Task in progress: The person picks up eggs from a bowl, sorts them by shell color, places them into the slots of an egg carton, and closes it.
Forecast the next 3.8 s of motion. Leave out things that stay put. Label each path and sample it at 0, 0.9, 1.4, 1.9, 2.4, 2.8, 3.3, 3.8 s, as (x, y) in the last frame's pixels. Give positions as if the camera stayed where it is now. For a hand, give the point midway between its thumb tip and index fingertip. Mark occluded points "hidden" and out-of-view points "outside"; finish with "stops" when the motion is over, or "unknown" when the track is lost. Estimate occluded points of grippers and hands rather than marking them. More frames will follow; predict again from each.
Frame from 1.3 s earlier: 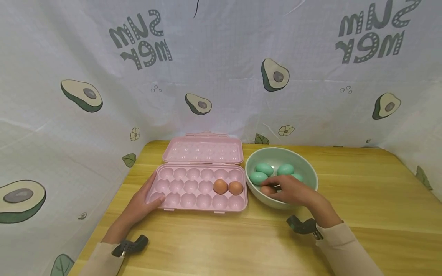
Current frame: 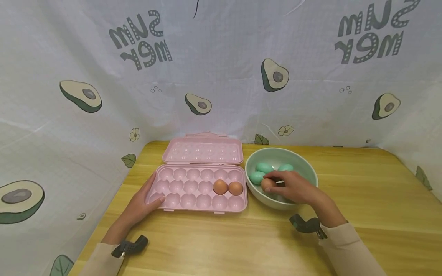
brown egg: (268, 185) (266, 180) (264, 176) (259, 174) (252, 169) (244, 169) (233, 168) (228, 168)
right hand: (274, 186) (272, 180) (271, 175) (266, 174) (259, 169) (252, 166) (242, 166) (236, 166)

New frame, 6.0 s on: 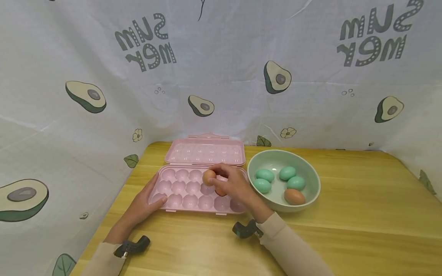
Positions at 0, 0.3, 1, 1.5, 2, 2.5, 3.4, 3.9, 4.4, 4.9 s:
brown egg: (209, 177) (209, 179) (208, 182) (208, 184) stops
right hand: (216, 176) (215, 179) (215, 182) (215, 182) (216, 181) (219, 178) (235, 169) (249, 171) (265, 176) (280, 178)

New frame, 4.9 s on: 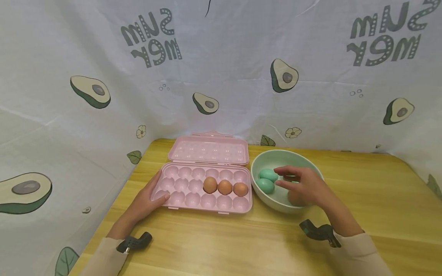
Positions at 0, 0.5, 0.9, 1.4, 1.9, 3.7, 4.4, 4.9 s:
brown egg: (296, 199) (296, 199) (296, 199) (296, 199) (296, 197) (294, 197) (291, 191) (287, 186)
right hand: (284, 179) (295, 185) (299, 189) (301, 192) (298, 195) (299, 196) (295, 191) (292, 186)

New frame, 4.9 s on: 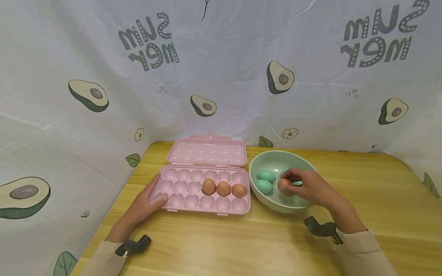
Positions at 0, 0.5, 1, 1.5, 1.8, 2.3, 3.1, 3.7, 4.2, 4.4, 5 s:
brown egg: (285, 186) (282, 180) (277, 178) (271, 174) (264, 172) (253, 168) (234, 168) (220, 168) (211, 168) (207, 169) (202, 173)
right hand: (289, 186) (287, 178) (284, 175) (279, 171) (273, 169) (262, 165) (241, 165) (228, 164) (217, 164) (214, 165) (207, 170)

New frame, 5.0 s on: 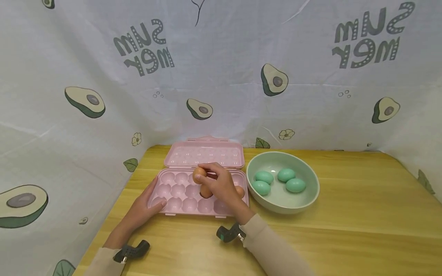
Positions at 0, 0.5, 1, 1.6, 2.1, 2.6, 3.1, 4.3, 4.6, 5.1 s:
brown egg: (200, 176) (194, 181) (194, 185) (193, 188) stops
right hand: (205, 172) (200, 179) (199, 184) (200, 183) (202, 180) (207, 176) (216, 172) (260, 172) (264, 174) (266, 176)

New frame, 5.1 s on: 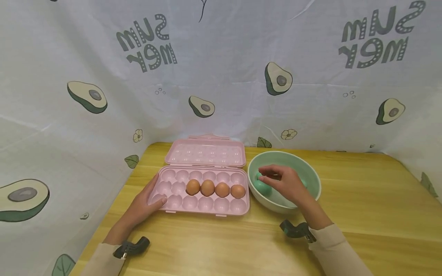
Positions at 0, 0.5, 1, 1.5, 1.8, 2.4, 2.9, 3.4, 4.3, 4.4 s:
mint green egg: (262, 187) (262, 187) (262, 187) (262, 187) (263, 187) (263, 187) (262, 185) (261, 182) (260, 176) (260, 176)
right hand: (268, 176) (268, 178) (268, 182) (267, 185) (267, 186) (267, 187) (266, 185) (266, 182) (267, 174) (267, 174)

